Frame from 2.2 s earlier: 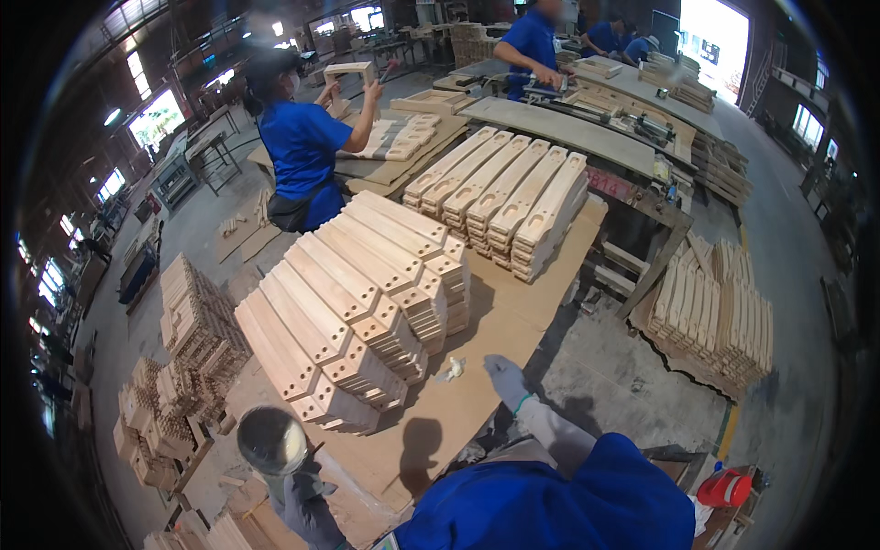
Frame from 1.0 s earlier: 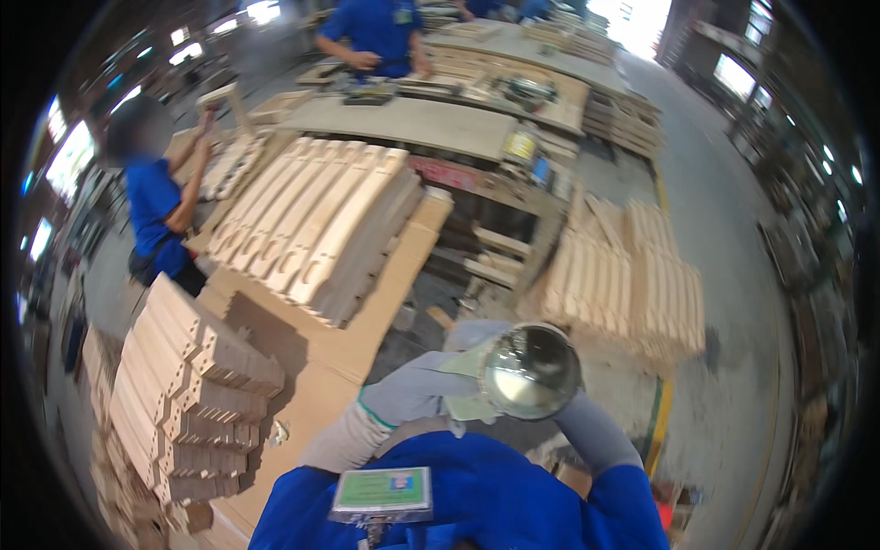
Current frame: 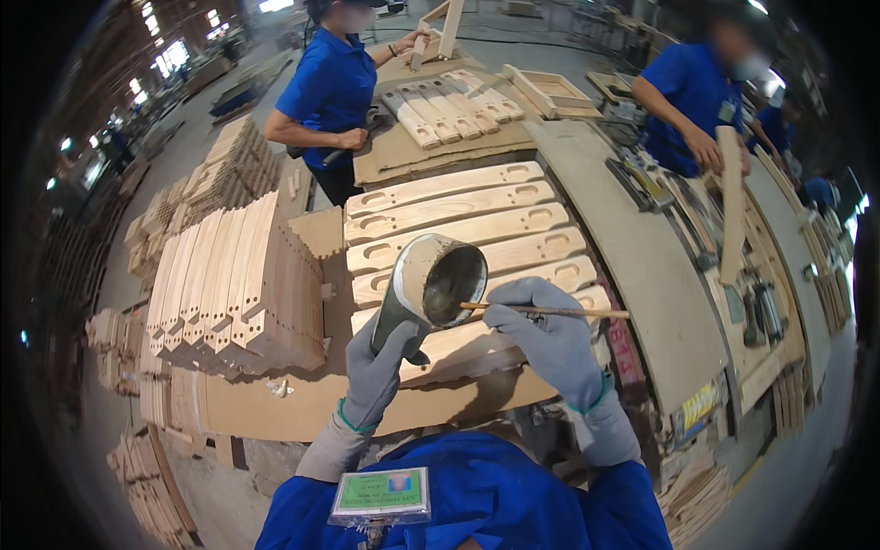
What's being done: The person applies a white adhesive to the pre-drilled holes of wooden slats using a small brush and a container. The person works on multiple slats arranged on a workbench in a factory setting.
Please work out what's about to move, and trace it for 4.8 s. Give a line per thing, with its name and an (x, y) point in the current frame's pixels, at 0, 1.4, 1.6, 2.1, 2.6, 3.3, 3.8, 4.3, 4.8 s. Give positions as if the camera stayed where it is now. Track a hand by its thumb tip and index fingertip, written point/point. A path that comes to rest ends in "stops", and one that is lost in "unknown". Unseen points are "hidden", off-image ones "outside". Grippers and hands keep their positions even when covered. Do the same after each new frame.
green glue scoop cup with handle: (435, 283) (332, 207) (334, 195) (346, 187) (343, 199) (346, 200) (347, 200) (330, 206) (347, 209)
thin wooden glue brush: (545, 311) (448, 240) (434, 221) (404, 190) (394, 165) (395, 167) (394, 173) (399, 150) (399, 218)
left hand: (408, 327)/(411, 310) (335, 253)/(332, 240) (336, 239)/(337, 229) (343, 221)/(335, 211) (346, 223)/(348, 218) (350, 222)/(347, 218) (350, 221)/(349, 219) (326, 238)/(329, 228) (342, 247)/(336, 237)
right hand: (500, 309)/(501, 302) (453, 258)/(452, 250) (442, 233)/(444, 222) (424, 187)/(417, 185) (385, 161)/(395, 165) (387, 168)/(399, 170) (385, 175)/(395, 177) (401, 146)/(402, 143) (406, 219)/(405, 221)

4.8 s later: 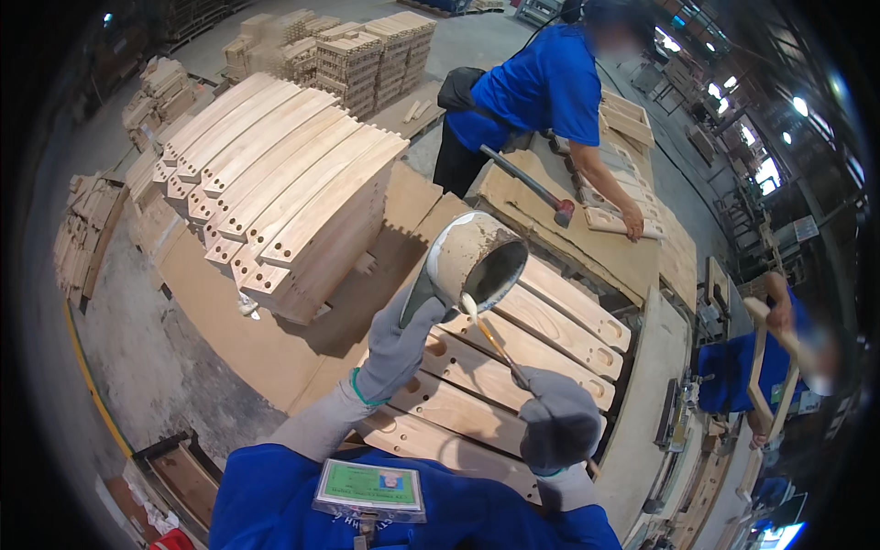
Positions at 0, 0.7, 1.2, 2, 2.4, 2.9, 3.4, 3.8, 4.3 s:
green glue scoop cup with handle: (472, 265) (436, 249) (437, 249) (436, 249) (457, 307) (454, 320) (437, 278) (423, 280) (426, 279)
thin wooden glue brush: (527, 381) (519, 272) (520, 265) (552, 286) (570, 398) (531, 458) (524, 362) (507, 316) (507, 306)
left hand: (432, 304)/(433, 279) (418, 283)/(420, 273) (419, 283)/(421, 272) (412, 290)/(416, 273) (406, 352)/(413, 321) (404, 368)/(410, 339) (401, 324)/(402, 300) (404, 317)/(405, 302) (405, 318)/(405, 302)
right hand: (533, 395)/(529, 389) (511, 267)/(516, 279) (512, 259)/(522, 276) (555, 281)/(555, 281) (552, 407)/(560, 399) (528, 478)/(547, 467) (553, 376)/(555, 371) (499, 310)/(501, 322) (497, 302)/(502, 314)

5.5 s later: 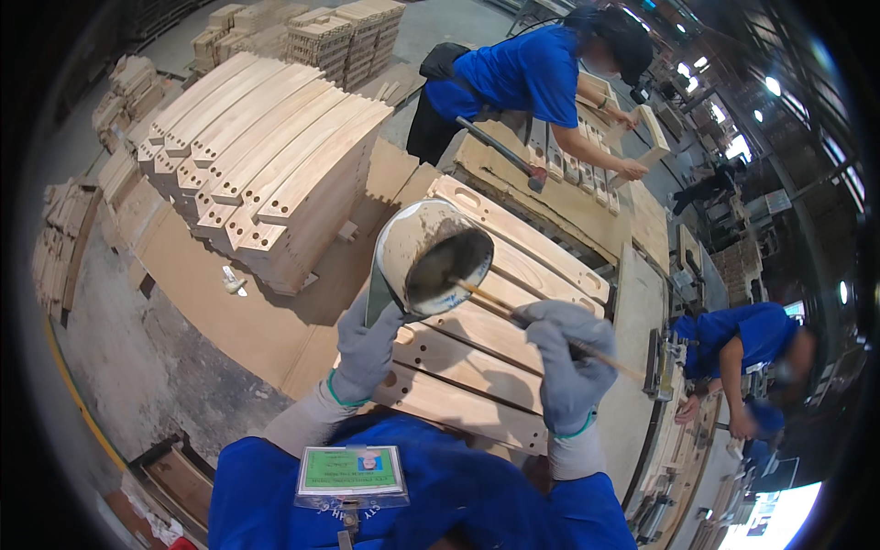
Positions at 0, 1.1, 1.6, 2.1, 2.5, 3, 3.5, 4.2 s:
green glue scoop cup with handle: (430, 260) (386, 276) (386, 278) (385, 281) (385, 281) (398, 316) (397, 308) (371, 294)
thin wooden glue brush: (550, 327) (487, 309) (486, 294) (484, 290) (477, 303) (493, 399) (460, 460) (494, 367)
left hand: (393, 305)/(396, 280) (372, 323)/(375, 311) (372, 327)/(374, 314) (372, 327)/(379, 321) (374, 328)/(381, 322) (359, 357)/(369, 352) (364, 359)/(375, 348) (358, 342)/(365, 338)
right hand: (538, 333)/(540, 321) (478, 304)/(483, 317) (475, 290)/(478, 299) (471, 284)/(478, 295) (466, 300)/(471, 307) (488, 401)/(490, 394) (462, 483)/(461, 474) (497, 363)/(493, 364)

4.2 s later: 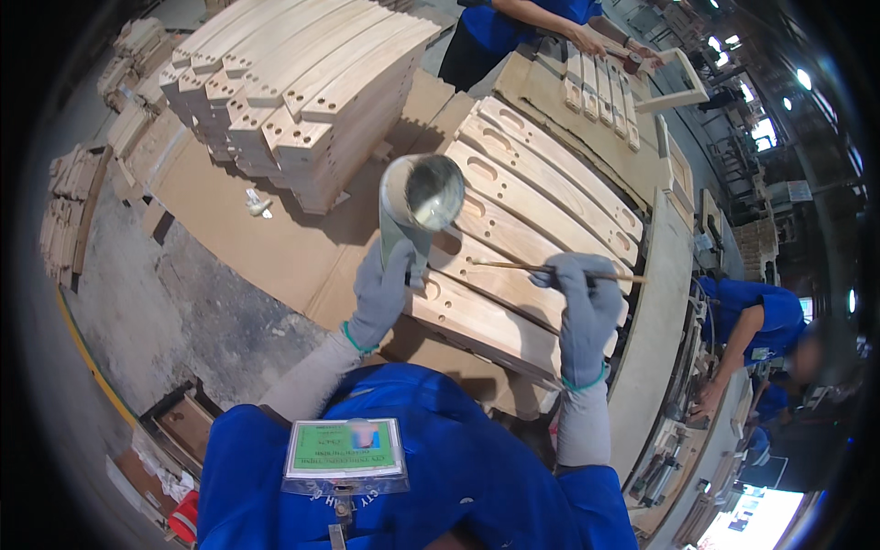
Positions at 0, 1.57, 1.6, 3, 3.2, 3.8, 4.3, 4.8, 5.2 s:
green glue scoop cup with handle: (419, 197) (415, 202) (416, 201) (424, 236) (408, 203) (413, 206) (413, 205) (412, 209) (474, 240)
thin wooden glue brush: (557, 271) (510, 266) (521, 268) (562, 308) (515, 314) (498, 309) (490, 311) (486, 326) (618, 366)
left hand: (403, 248)/(409, 244) (403, 255)/(407, 246) (401, 256)/(405, 247) (410, 289)/(417, 282) (398, 264)/(408, 257) (403, 264)/(412, 257) (402, 264)/(410, 257) (397, 264)/(406, 258) (445, 288)/(450, 269)
right hand: (560, 266)/(556, 267) (507, 267)/(504, 265) (515, 267)/(511, 267) (584, 307)/(579, 303) (509, 313)/(507, 311) (488, 313)/(479, 305) (478, 313)/(470, 307) (478, 331)/(473, 323) (616, 370)/(619, 363)

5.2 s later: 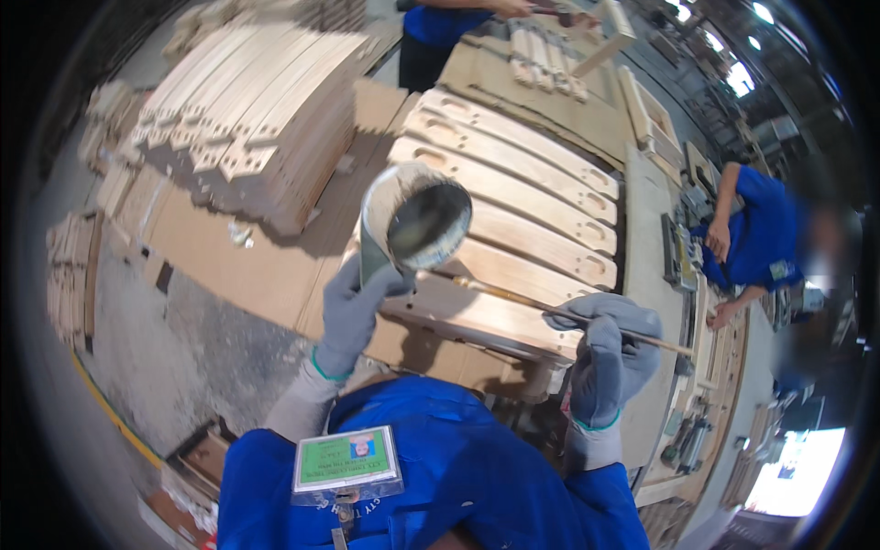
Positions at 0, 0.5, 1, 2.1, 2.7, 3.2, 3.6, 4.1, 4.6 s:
green glue scoop cup with handle: (413, 220) (596, 236) (638, 198) (546, 152) (535, 165) (540, 165) (538, 165) (558, 162) (593, 188)
thin wooden glue brush: (573, 316) (709, 347) (677, 334) (649, 154) (609, 159) (607, 154) (607, 162) (677, 180) (641, 293)
left hand: (392, 271)/(396, 254) (551, 274)/(562, 247) (587, 237)/(606, 200) (544, 189)/(541, 183) (537, 199)/(529, 195) (539, 199)/(530, 195) (539, 200)/(532, 195) (548, 195)/(547, 188) (571, 220)/(574, 207)
right hand: (573, 321)/(574, 312) (698, 339)/(707, 335) (670, 340)/(670, 345) (651, 149)/(647, 153) (609, 148)/(610, 156) (602, 146)/(604, 151) (604, 153)/(606, 160) (681, 178)/(679, 177) (634, 308)/(635, 301)

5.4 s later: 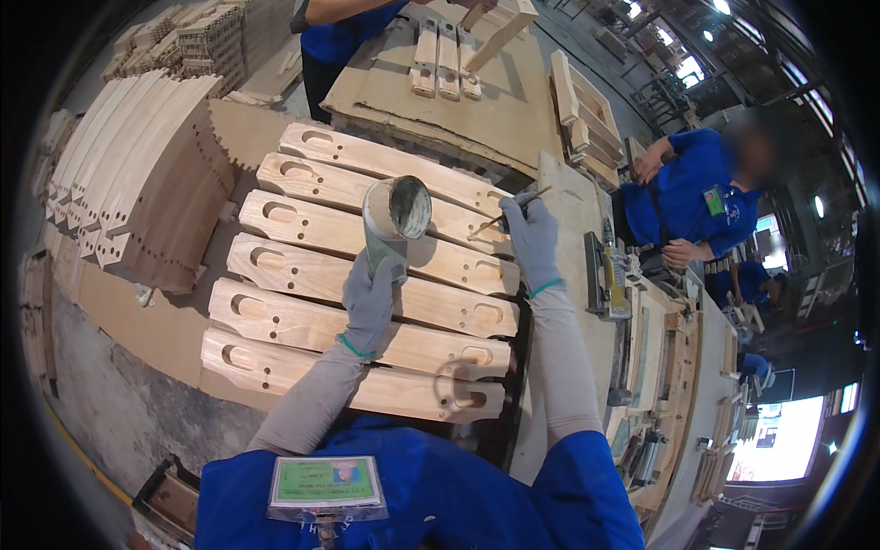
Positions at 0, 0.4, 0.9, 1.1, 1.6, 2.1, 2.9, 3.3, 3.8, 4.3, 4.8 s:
green glue scoop cup with handle: (395, 213) (391, 214) (395, 216) (398, 216) (431, 252) (420, 289) (425, 265) (390, 243) (388, 247) (391, 247) (395, 253)
thin wooden glue brush: (510, 212) (510, 200) (505, 212) (509, 213) (543, 325) (517, 444) (511, 419) (521, 264) (509, 249) (500, 253) (541, 283)
left hand: (387, 261)/(384, 250) (386, 260)/(386, 253) (387, 263)/(384, 251) (387, 261)/(386, 250) (399, 299)/(403, 277) (378, 337)/(382, 313) (391, 319)/(395, 296) (377, 291)/(375, 281) (374, 292)/(372, 282) stops
right hand: (504, 201)/(509, 210) (506, 192)/(510, 202) (496, 204)/(502, 212) (499, 205)/(504, 213) (529, 319)/(532, 315) (493, 435)/(495, 427) (516, 427)/(517, 424) (517, 256)/(517, 261) (501, 245)/(505, 250) (493, 248)/(497, 257) (528, 280)/(529, 277)

